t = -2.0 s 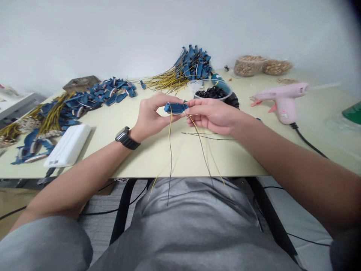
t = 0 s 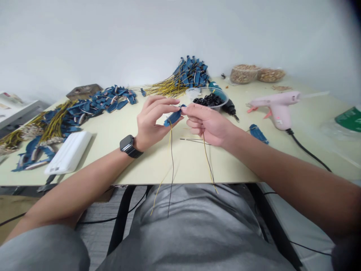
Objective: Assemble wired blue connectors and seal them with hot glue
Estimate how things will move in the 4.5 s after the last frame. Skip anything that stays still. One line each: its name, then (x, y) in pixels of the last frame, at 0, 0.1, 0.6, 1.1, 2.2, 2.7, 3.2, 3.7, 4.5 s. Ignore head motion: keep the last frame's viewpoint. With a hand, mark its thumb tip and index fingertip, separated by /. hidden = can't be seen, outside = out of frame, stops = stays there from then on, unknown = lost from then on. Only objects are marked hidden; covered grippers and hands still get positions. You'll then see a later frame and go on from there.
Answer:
blue connector with yellow and black wires: (173, 119) (173, 119) (173, 120) (171, 125) (171, 121) (166, 107) (168, 104) (170, 105) (171, 106)
left hand: (181, 119)/(178, 111) (181, 119)/(178, 110) (179, 117)/(181, 112) (175, 121)/(176, 116) (180, 119)/(181, 111) (180, 118)/(170, 100) (181, 121)/(170, 100) (184, 119)/(171, 101) (184, 120)/(173, 102)
right hand: (175, 110)/(191, 113) (176, 109)/(190, 113) (174, 110)/(192, 114) (174, 113)/(190, 116) (174, 112)/(192, 116) (177, 117)/(184, 117) (170, 119)/(178, 120) (169, 120)/(177, 122) (173, 123)/(176, 124)

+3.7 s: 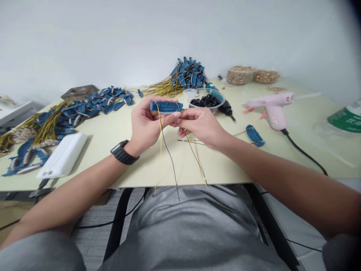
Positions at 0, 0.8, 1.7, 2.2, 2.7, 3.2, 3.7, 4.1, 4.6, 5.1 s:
right hand: (166, 122)/(173, 124) (170, 124)/(173, 126) (165, 124)/(173, 126) (166, 125)/(174, 126) (168, 125)/(173, 127) (171, 125)/(173, 126) (172, 127)/(174, 129) stops

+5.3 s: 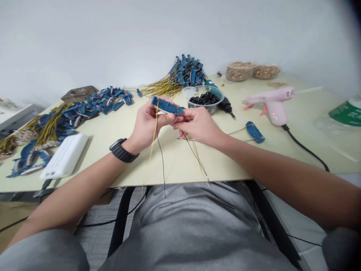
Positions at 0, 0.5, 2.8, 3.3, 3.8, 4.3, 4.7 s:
pink hot glue gun: (273, 100) (273, 100) hidden (214, 95) (210, 98) stops
left hand: (181, 115)/(170, 107) (180, 116)/(171, 105) (179, 117)/(173, 114) stops

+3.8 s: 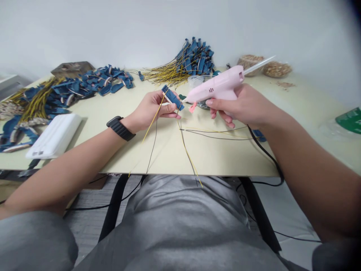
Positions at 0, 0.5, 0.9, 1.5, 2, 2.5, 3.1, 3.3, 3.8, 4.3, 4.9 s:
right hand: (201, 105)/(206, 106) (199, 108)/(208, 108) (198, 109)/(210, 109) (198, 111)/(212, 110) (199, 110)/(216, 113) (199, 111)/(217, 113) (200, 110)/(219, 115) (199, 110)/(219, 115) (201, 110)/(218, 115) (200, 111)/(217, 115) (198, 110)/(220, 114)

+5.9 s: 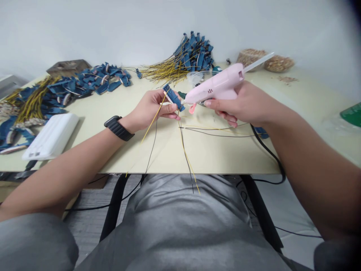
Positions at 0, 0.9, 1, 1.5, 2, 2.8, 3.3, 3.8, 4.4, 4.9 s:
pink hot glue gun: (221, 87) (222, 87) (222, 87) (222, 87) (221, 87) (221, 87) (218, 89) (219, 88) (220, 88) (229, 80)
left hand: (187, 110)/(179, 102) (186, 108)/(178, 102) (186, 107)/(178, 102) (187, 108)/(178, 102) (187, 109)/(178, 102) (188, 111)/(179, 103) (188, 113)/(181, 107) (188, 115)/(180, 110) (188, 115)/(183, 106) (187, 114)/(181, 106)
right hand: (200, 107)/(216, 111) (200, 108)/(214, 110) (201, 107)/(215, 110) (200, 107)/(215, 111) (199, 108)/(215, 110) (201, 108)/(211, 110) (199, 110)/(205, 110) (199, 110)/(204, 110) (199, 109)/(211, 113) (207, 104)/(214, 105)

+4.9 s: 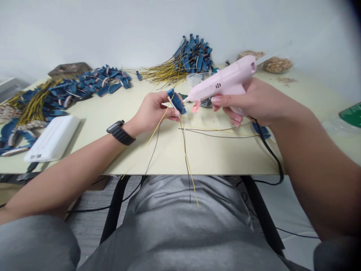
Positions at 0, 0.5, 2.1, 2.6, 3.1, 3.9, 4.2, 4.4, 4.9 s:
blue connector with yellow and black wires: (177, 102) (175, 102) (175, 102) (172, 106) (166, 106) (169, 111) stops
pink hot glue gun: (229, 81) (233, 77) hidden (284, 92) (284, 91) stops
blue connector with yellow and black wires: (261, 131) (261, 131) (261, 131) (261, 131) (261, 131) (267, 126) (258, 123) (246, 120) (218, 120)
left hand: (187, 115)/(181, 107) (186, 115)/(180, 106) (184, 113)/(179, 109) (174, 115)/(173, 112) (166, 115)/(171, 111) (169, 124)/(175, 118) (169, 122)/(174, 118) stops

